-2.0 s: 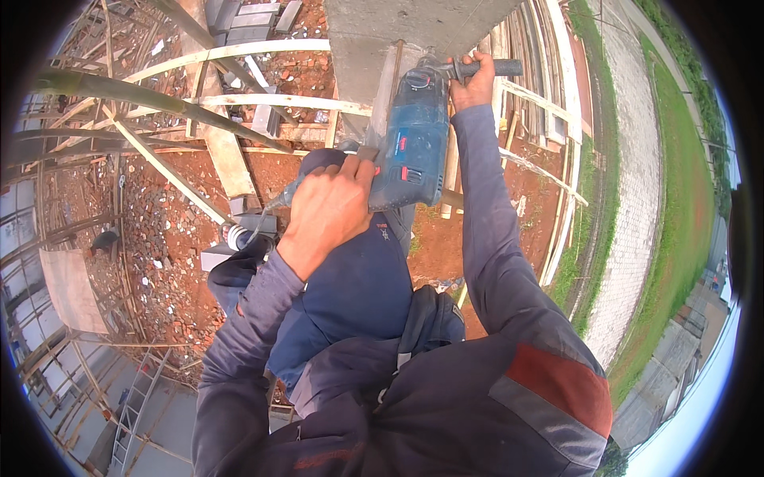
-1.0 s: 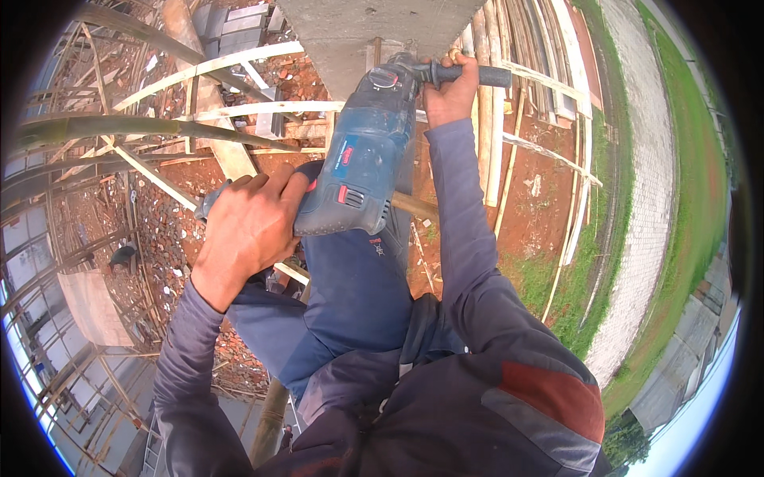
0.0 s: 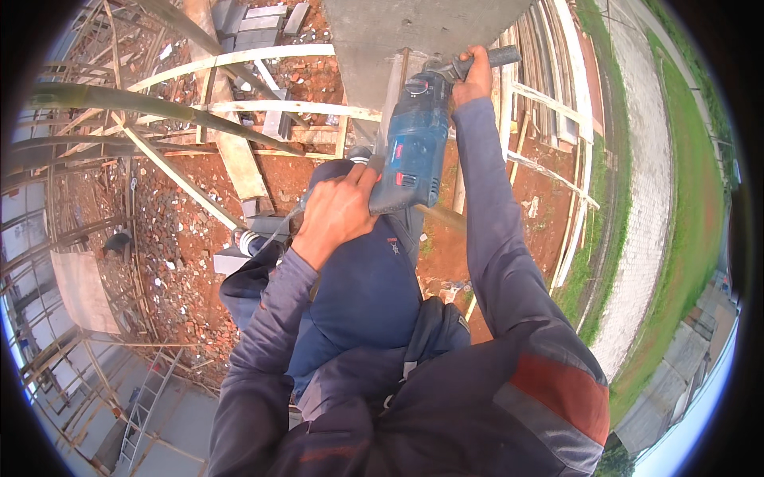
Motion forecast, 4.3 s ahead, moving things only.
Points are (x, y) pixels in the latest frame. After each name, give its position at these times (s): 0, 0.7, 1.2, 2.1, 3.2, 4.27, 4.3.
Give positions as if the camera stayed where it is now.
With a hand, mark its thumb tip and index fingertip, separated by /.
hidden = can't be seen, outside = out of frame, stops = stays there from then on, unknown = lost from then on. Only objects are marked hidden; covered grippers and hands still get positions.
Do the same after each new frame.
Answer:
blue rotary hammer drill: (414, 141) (398, 132) (427, 142) (396, 176) (248, 249) (259, 209) (257, 199)
left hand: (375, 206)/(370, 182) (338, 190)/(344, 163) (375, 210)/(381, 185) (346, 254)/(343, 225) (277, 327)/(272, 302) (281, 223)/(284, 230) (277, 214)/(280, 221)
right hand: (469, 49)/(471, 52) (472, 53)/(470, 58) (482, 62)/(481, 65) (464, 79)/(467, 82) (209, 168)/(215, 134) (419, 168)/(450, 138) (416, 170)/(450, 139)

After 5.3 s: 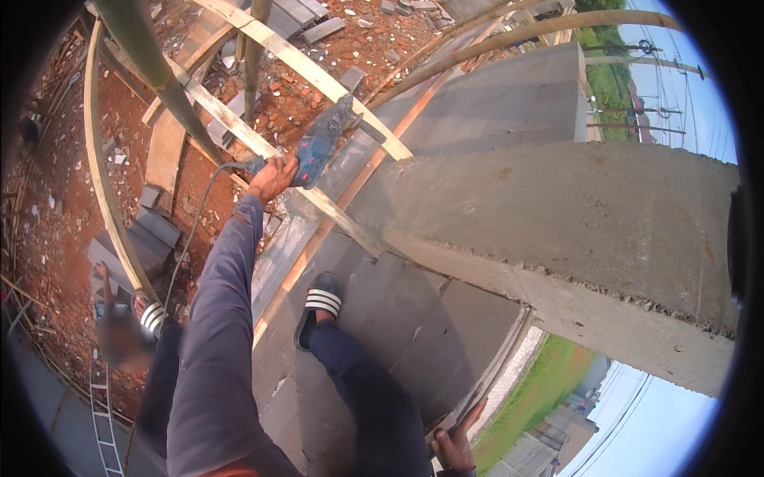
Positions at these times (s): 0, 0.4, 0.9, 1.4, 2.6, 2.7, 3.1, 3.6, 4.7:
blue rotary hammer drill: (318, 143) (313, 147) (324, 158) stops
wooden-handled hatchet: (430, 422) (430, 422) (430, 422) (403, 434) (400, 434) (400, 443) outside (460, 455) (439, 401)
short steel rebar rod: (465, 410) (465, 410) (465, 410) (452, 391) (490, 313) (492, 315) (493, 318) (493, 320) (492, 331)
left hand: (284, 173)/(289, 160) (275, 166)/(282, 150) (379, 398)/(376, 389) (436, 403)/(409, 416) (401, 426)/(400, 418) (404, 433)/(406, 424) (423, 471)/(415, 452) (442, 475)/(451, 460) (427, 406)/(436, 397)
right hand: (440, 427)/(440, 414) (440, 435)/(478, 409) (438, 419)/(476, 395) (431, 395)/(439, 391) (483, 307)/(486, 291) (487, 306)/(489, 295) (491, 312)/(486, 301) (490, 314)/(480, 300) (495, 321)/(482, 308)

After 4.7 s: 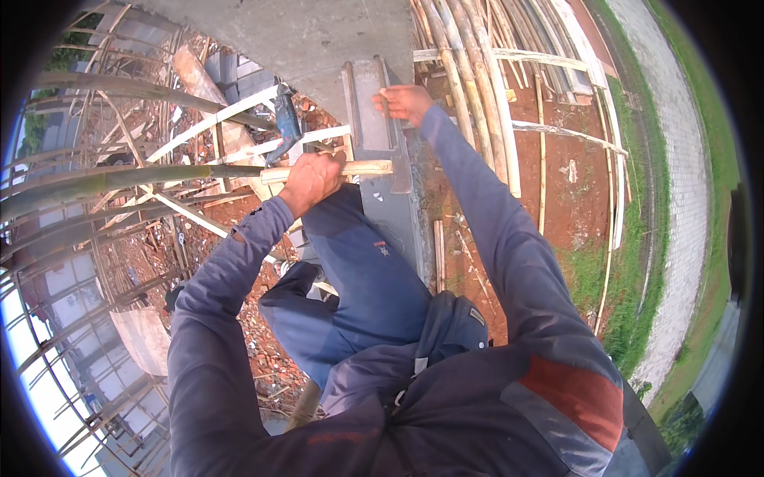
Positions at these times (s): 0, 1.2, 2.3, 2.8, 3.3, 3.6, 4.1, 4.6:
wooden-handled hatchet: (352, 168) (365, 206) (352, 170) (365, 213) (356, 189) (354, 178) (367, 226) (353, 162)
left hand: (343, 176)/(336, 166) (353, 207)/(351, 194) (339, 176)/(332, 167) (354, 207)/(358, 195) (344, 198)/(341, 187) (342, 183)/(343, 170) (359, 210)/(360, 198) (341, 169)/(335, 163)

